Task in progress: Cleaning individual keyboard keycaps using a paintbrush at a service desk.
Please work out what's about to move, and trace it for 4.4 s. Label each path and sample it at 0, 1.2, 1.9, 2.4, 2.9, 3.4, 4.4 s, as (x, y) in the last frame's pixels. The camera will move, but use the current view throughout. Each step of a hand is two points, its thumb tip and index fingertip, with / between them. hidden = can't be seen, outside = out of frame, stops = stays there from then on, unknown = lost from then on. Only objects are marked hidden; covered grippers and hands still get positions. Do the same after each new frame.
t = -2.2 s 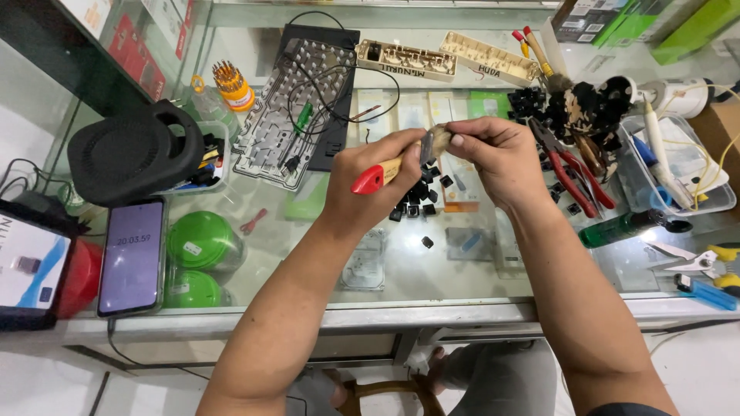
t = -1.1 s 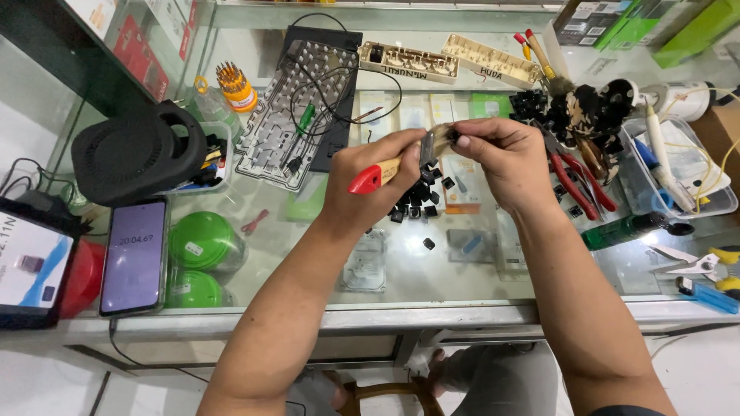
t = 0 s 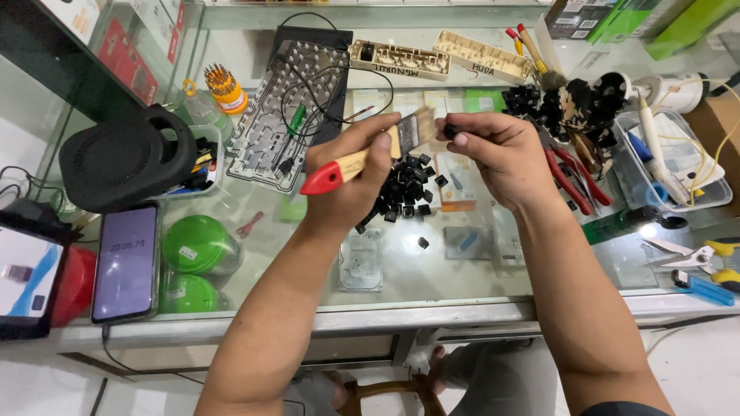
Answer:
wooden paintbrush with red tip: (368, 156) (392, 175) (368, 155) (380, 157) (386, 162) (395, 166) (393, 172)
black keycap: (451, 132) (440, 139) (407, 168) hidden hidden hidden hidden
black keycap: hidden hidden hidden hidden (507, 133) (474, 124) (449, 136)
left hand: (383, 138)/(397, 124) (418, 155)/(430, 145) (386, 133)/(394, 113) (398, 136)/(407, 120) (406, 142)/(414, 124) (417, 154)/(422, 140) (419, 154)/(429, 140)
right hand: (453, 139)/(452, 117) (443, 141)/(441, 124) (410, 175)/(403, 162) (501, 150)/(504, 135) (507, 139)/(507, 133) (478, 122)/(477, 117) (443, 141)/(447, 128)

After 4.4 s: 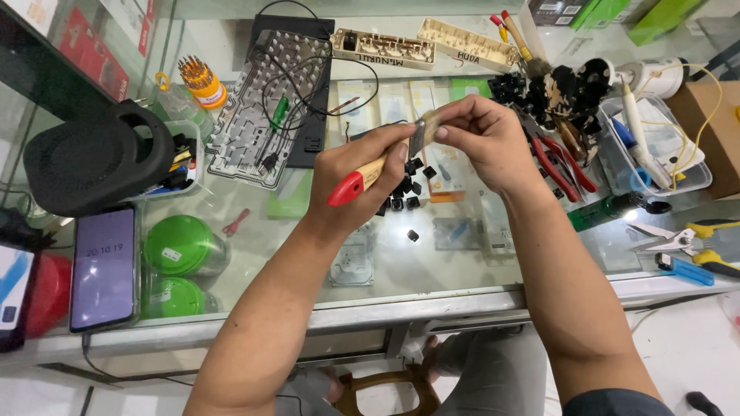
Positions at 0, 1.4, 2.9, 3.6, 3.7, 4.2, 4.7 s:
wooden paintbrush with red tip: (379, 165) (380, 167) (386, 180) (350, 147) (356, 150) (364, 152) (381, 154)
black keycap: (436, 126) (431, 131) (451, 118) (406, 157) (406, 155) hidden hidden
black keycap: hidden hidden hidden hidden (488, 112) (487, 109) (463, 102)
left hand: (406, 145)/(416, 131) (403, 147)/(412, 126) (413, 158)/(426, 137) (362, 123)/(375, 114) (371, 125)/(381, 116) (381, 130)/(387, 121) (405, 143)/(408, 123)
right hand: (430, 132)/(434, 118) (432, 135)/(427, 114) (454, 117)/(433, 110) (402, 167)/(403, 153) (403, 160)/(399, 147) (491, 117)/(483, 98) (464, 101)/(461, 90)

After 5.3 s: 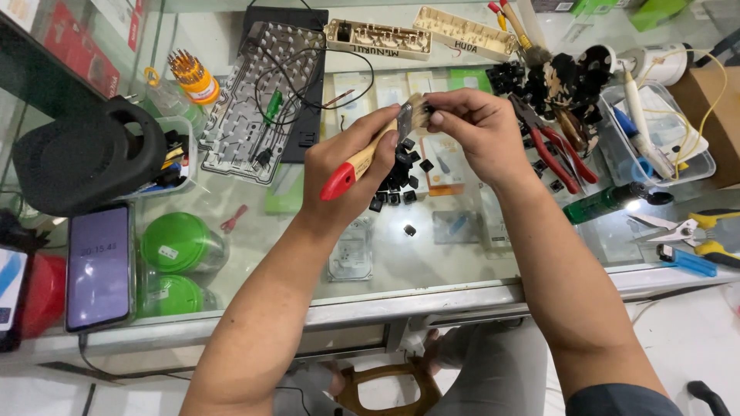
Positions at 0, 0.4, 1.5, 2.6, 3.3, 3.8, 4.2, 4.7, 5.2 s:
wooden paintbrush with red tip: (372, 151) (378, 167) (351, 145) (367, 169) (382, 184) (362, 169) (354, 149) (368, 163) (349, 151)
black keycap: (428, 112) (436, 113) (418, 127) (428, 120) (435, 108) (433, 114) (419, 121) (429, 126) (411, 135)
left hand: (393, 134)/(399, 109) (407, 147)/(417, 126) (377, 121)/(382, 127) (397, 148)/(407, 147) (415, 162)/(420, 165) (395, 148)/(407, 148) (377, 125)/(389, 119) (394, 145)/(407, 135) (366, 126)/(375, 134)
right hand: (429, 117)/(427, 96) (434, 115)/(436, 100) (420, 131)/(418, 114) (428, 124)/(427, 109) (442, 113)/(442, 97) (441, 120)/(436, 99) (430, 128)/(432, 110) (431, 128)/(440, 73) (421, 144)/(415, 96)

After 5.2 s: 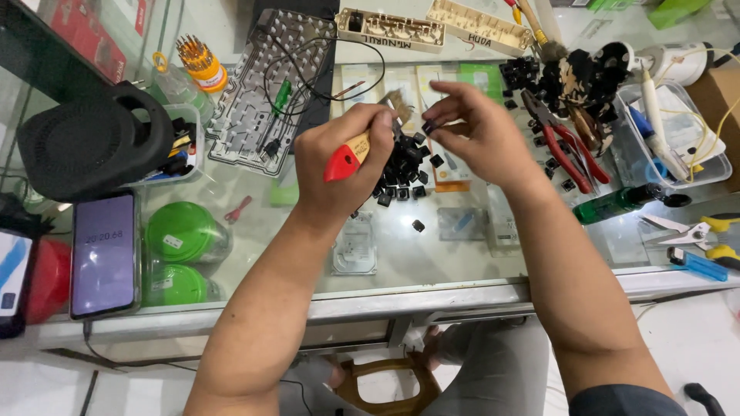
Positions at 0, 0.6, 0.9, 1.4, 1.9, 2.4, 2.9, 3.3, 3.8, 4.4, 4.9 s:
wooden paintbrush with red tip: (364, 142) (375, 143) (380, 144) (370, 136) (382, 127) (380, 124) (385, 145) (392, 147) (386, 147) (377, 143) (377, 140)
black keycap: hidden hidden hidden (513, 96) (421, 121) (437, 102) (429, 112) (436, 111) (429, 116) stops
left hand: (384, 116)/(391, 125) (395, 119)/(398, 131) (399, 123)/(403, 131) (391, 117)/(397, 99) (410, 125)/(410, 96) (409, 117)/(405, 87) (409, 129)/(421, 112) (412, 130)/(427, 109) (405, 132)/(421, 114) (396, 130)/(411, 116) (392, 125)/(407, 107)
right hand: (434, 137)/(430, 88) (527, 97)/(526, 92) (510, 104)/(512, 90) (512, 103)/(517, 105) (423, 120)/(428, 109) (442, 108)/(440, 88) (432, 116)/(430, 98) (435, 115)/(434, 91) (432, 120)/(439, 77) stops

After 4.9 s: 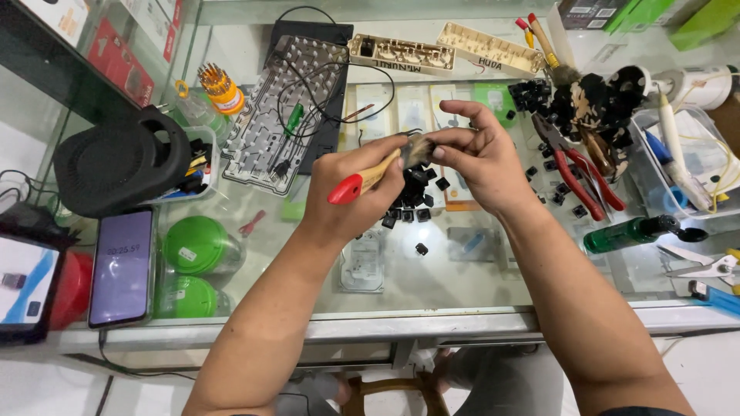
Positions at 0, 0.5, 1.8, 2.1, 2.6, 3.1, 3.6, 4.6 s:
wooden paintbrush with red tip: (377, 171) (377, 170) (355, 161) (364, 160) (370, 163) (376, 164) (383, 172) (381, 169)
black keycap: hidden hidden hidden hidden hidden (518, 121) (440, 132) (435, 145)
left hand: (392, 157)/(408, 140) (397, 157)/(411, 137) (377, 137)/(383, 114) (385, 143)/(388, 123) (390, 149)/(392, 126) (395, 151)/(403, 129) (407, 159)/(415, 136) (401, 155)/(414, 135)
right hand: (437, 153)/(444, 107) (438, 152)/(447, 105) (510, 119)/(511, 100) (525, 123)/(537, 98) (522, 124)/(516, 117) (513, 124)/(515, 117) (446, 134)/(439, 121) (433, 152)/(429, 126)

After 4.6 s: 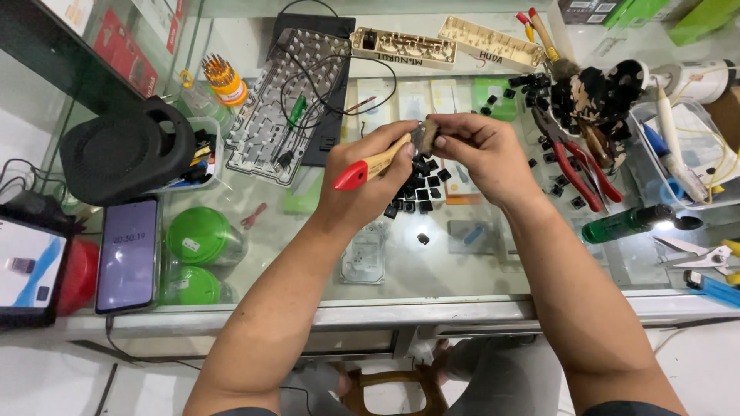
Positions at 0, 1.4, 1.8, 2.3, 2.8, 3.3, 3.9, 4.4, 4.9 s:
wooden paintbrush with red tip: (385, 157) (377, 156) (392, 173) (378, 164) (378, 156) (377, 159) (383, 168) (360, 156) (369, 157)
left hand: (404, 143)/(418, 124) (403, 141)/(417, 122) (415, 162)/(430, 149) (403, 146)/(416, 124) (399, 141)/(411, 123) (404, 147)/(418, 129) (403, 163)/(419, 156) (384, 135)/(390, 119) (392, 139)/(401, 124)
right hand: (435, 142)/(432, 116) (438, 150)/(431, 129) (444, 144)/(438, 122) (443, 136)/(437, 119) (446, 138)/(439, 121) (440, 146)/(435, 125) (452, 138)/(445, 115) (507, 117)/(496, 102) (507, 139)/(509, 128)

